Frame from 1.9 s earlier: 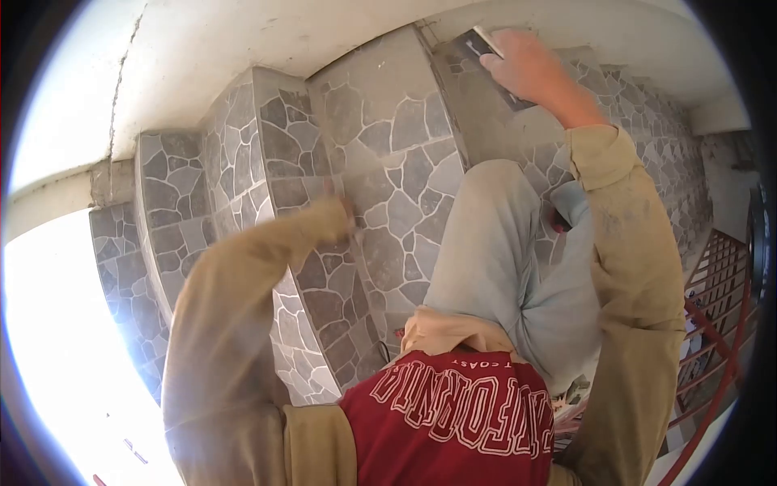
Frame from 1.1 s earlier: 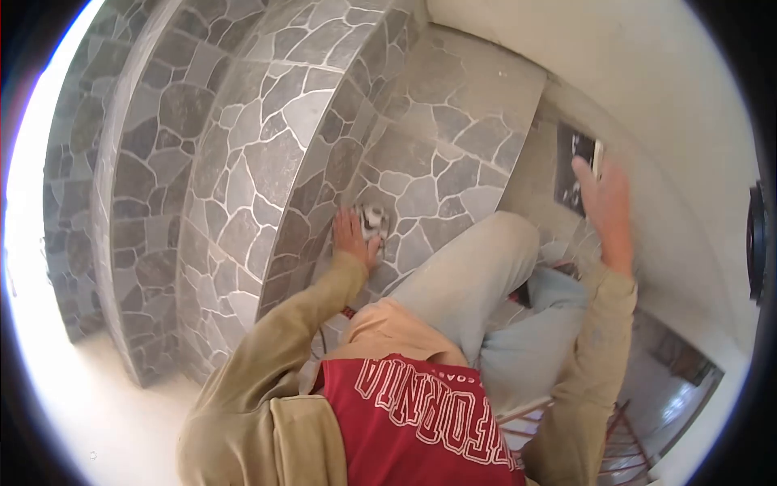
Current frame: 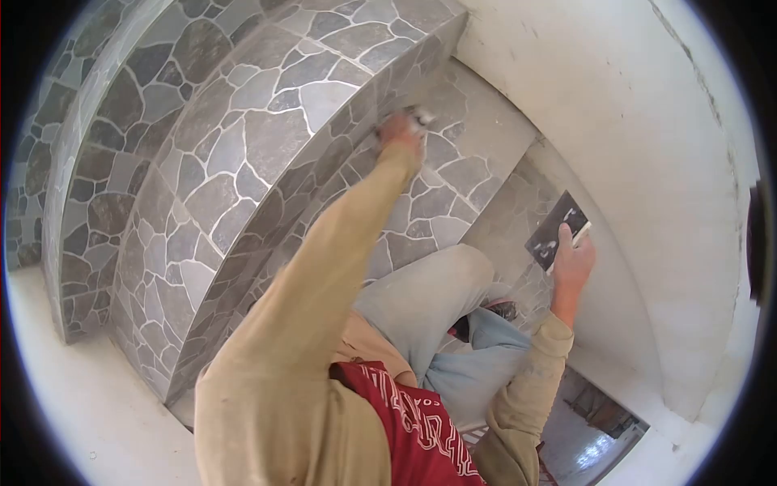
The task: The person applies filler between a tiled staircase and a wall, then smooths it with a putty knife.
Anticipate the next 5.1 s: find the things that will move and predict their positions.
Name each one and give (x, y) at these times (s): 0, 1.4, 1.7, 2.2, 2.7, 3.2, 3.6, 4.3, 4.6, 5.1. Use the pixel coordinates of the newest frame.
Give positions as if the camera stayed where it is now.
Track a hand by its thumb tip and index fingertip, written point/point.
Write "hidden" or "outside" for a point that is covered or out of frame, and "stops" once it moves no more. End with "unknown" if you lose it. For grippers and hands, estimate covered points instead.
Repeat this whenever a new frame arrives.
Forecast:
black and white rag: (413, 119) (416, 135) (503, 238) (395, 147) (519, 156) (386, 16) (398, 14) (419, 7) (423, 6) outside
wide putty knife with white grip: (557, 232) (603, 249) (600, 231) (591, 235) (601, 238) (449, 181) (410, 101) (462, 88) (454, 47) (429, 55)
left hand: (422, 135)/(407, 113) (421, 161)/(423, 143) (491, 235)/(497, 219) (403, 160)/(396, 141) (508, 163)/(507, 148) (385, 29)/(382, 10) (392, 28)/(391, 9) (412, 18)/(411, 1) (413, 16)/(412, 0) (425, 7)/outside
right hand: (565, 226)/(568, 231) (611, 244)/(605, 250) (608, 227)/(603, 231) (599, 230)/(593, 242) (620, 236)/(607, 239) (444, 176)/(442, 188) (415, 94)/(414, 102) (454, 91)/(455, 98) (447, 48)/(447, 50) (437, 60)/(442, 50)

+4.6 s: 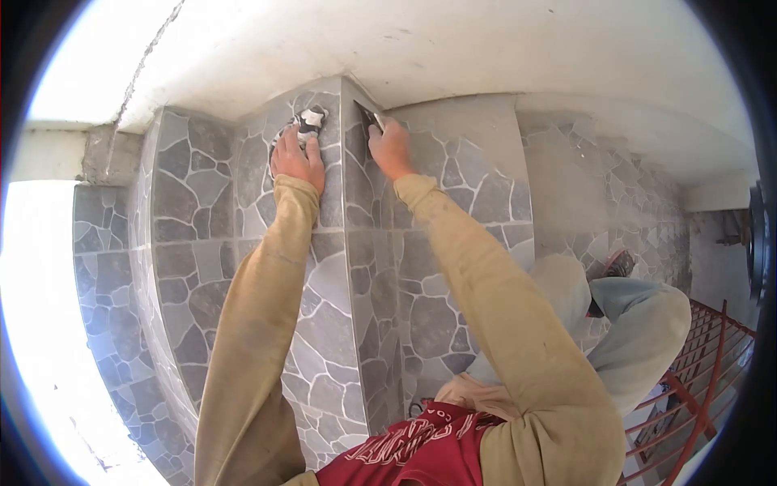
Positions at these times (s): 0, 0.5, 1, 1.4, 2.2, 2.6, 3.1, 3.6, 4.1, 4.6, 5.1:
black and white rag: (307, 122) (307, 104) (302, 92) stops
wide putty knife with white grip: (369, 119) (359, 158) (361, 144) (363, 133) (355, 93) (351, 122) (357, 101) (357, 178) (362, 94) (352, 136) (355, 95)
left hand: (312, 139)/(296, 126) (310, 118)/(297, 105) (309, 96)/(292, 89) stops
right hand: (366, 129)/(368, 127) (370, 153)/(362, 141) (365, 143)/(357, 124) (367, 131)/(358, 117) (362, 117)/(354, 102) (358, 126)/(351, 105) (365, 123)/(357, 109) (368, 164)/(353, 145) (368, 120)/(355, 102) (362, 133)/(352, 118) (364, 118)/(354, 106)

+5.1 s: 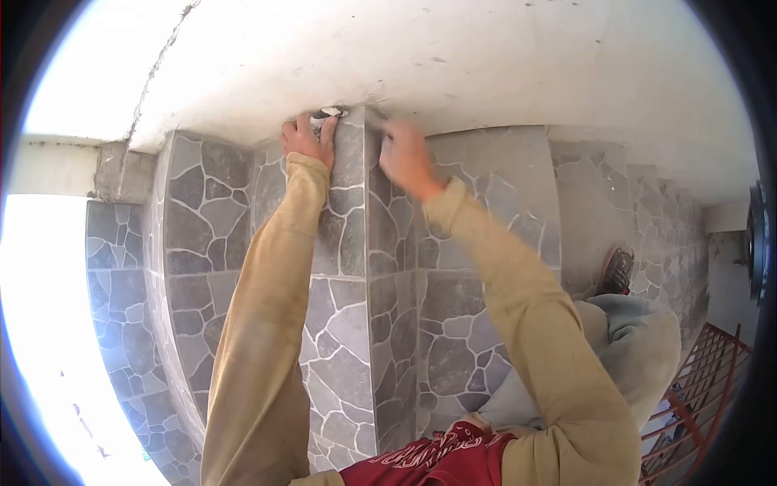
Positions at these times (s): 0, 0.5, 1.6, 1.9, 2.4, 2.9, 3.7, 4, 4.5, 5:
wide putty knife with white grip: (380, 129) (383, 218) (392, 156) (392, 194) (389, 187) (391, 166) (394, 153) (394, 150) (393, 144) (393, 139)
right hand: (390, 155)/(378, 141) (390, 205)/(376, 187) (390, 161)/(391, 153) (377, 167)/(392, 173) (374, 166)/(385, 172) (380, 160)/(387, 170) (380, 141)/(393, 148) (379, 136)/(393, 143) (378, 136)/(392, 141) (382, 124)/(396, 127)

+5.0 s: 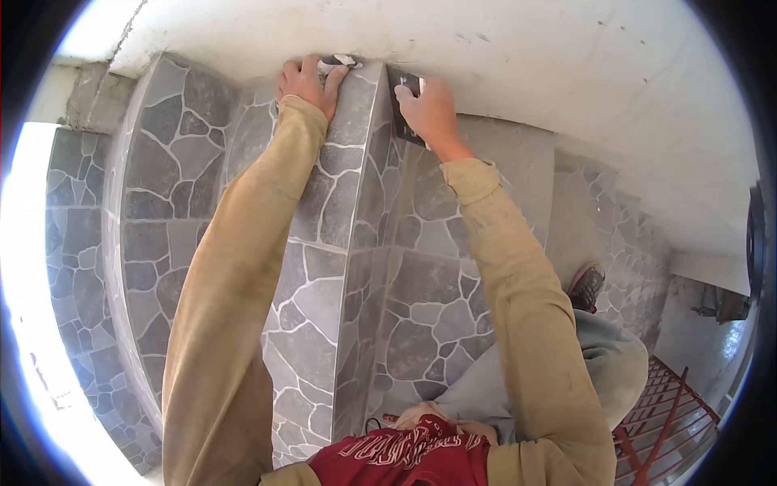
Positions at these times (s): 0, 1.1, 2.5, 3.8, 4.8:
wide putty knife with white grip: (406, 106) (398, 85) (407, 129) (398, 141) (401, 137)
right hand: (399, 87)/(411, 93) (394, 86)/(392, 75) (398, 118)/(404, 123) (401, 125)/(402, 123) (403, 108)/(402, 101)

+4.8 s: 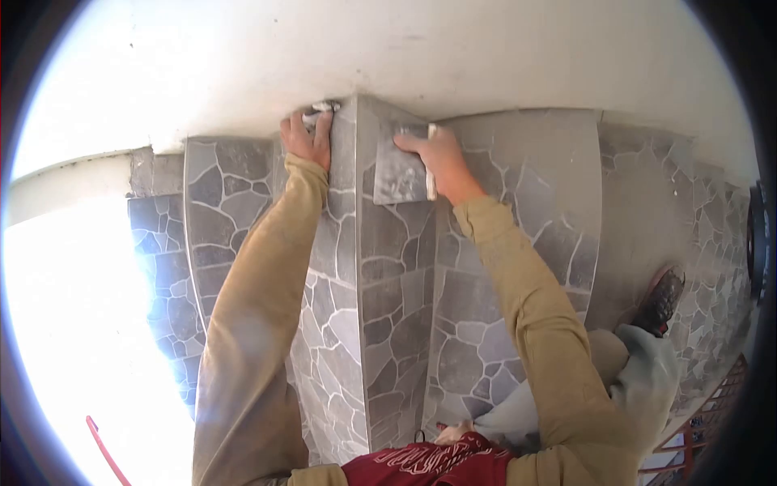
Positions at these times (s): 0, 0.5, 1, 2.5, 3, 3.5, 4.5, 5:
wide putty knife with white grip: (403, 163) (392, 150) (386, 144) (377, 204) (369, 184) (368, 225) (409, 161) (444, 156)
right hand: (393, 135)/(398, 124) (389, 130)/(393, 120) (382, 125)/(384, 119) (377, 189)/(374, 176) (381, 213)/(366, 193) (378, 207)/(362, 187) (408, 142)/(420, 139) (434, 142)/(445, 139)

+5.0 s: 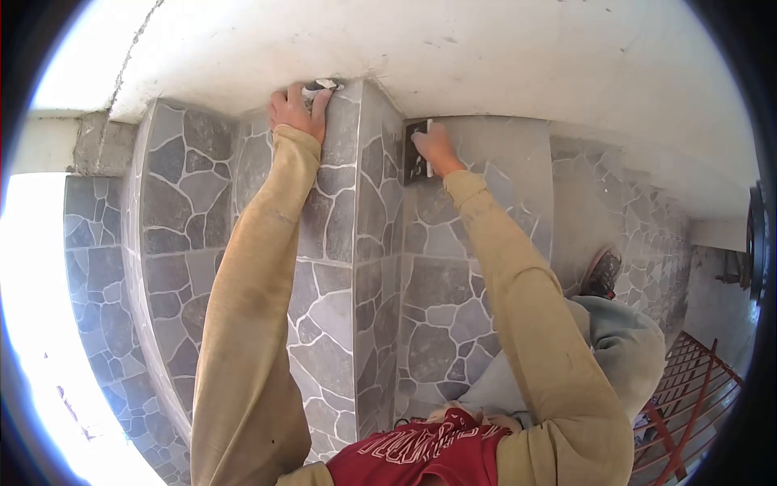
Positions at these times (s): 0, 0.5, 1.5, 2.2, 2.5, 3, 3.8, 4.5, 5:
right hand: (411, 136)/(418, 136) (403, 147)/(408, 150) (408, 149)/(411, 150) (410, 152)/(420, 155) (415, 144)/(421, 147) (415, 140)/(420, 141) (417, 134)/(424, 138) (417, 140)/(423, 139) (416, 142)/(423, 146)

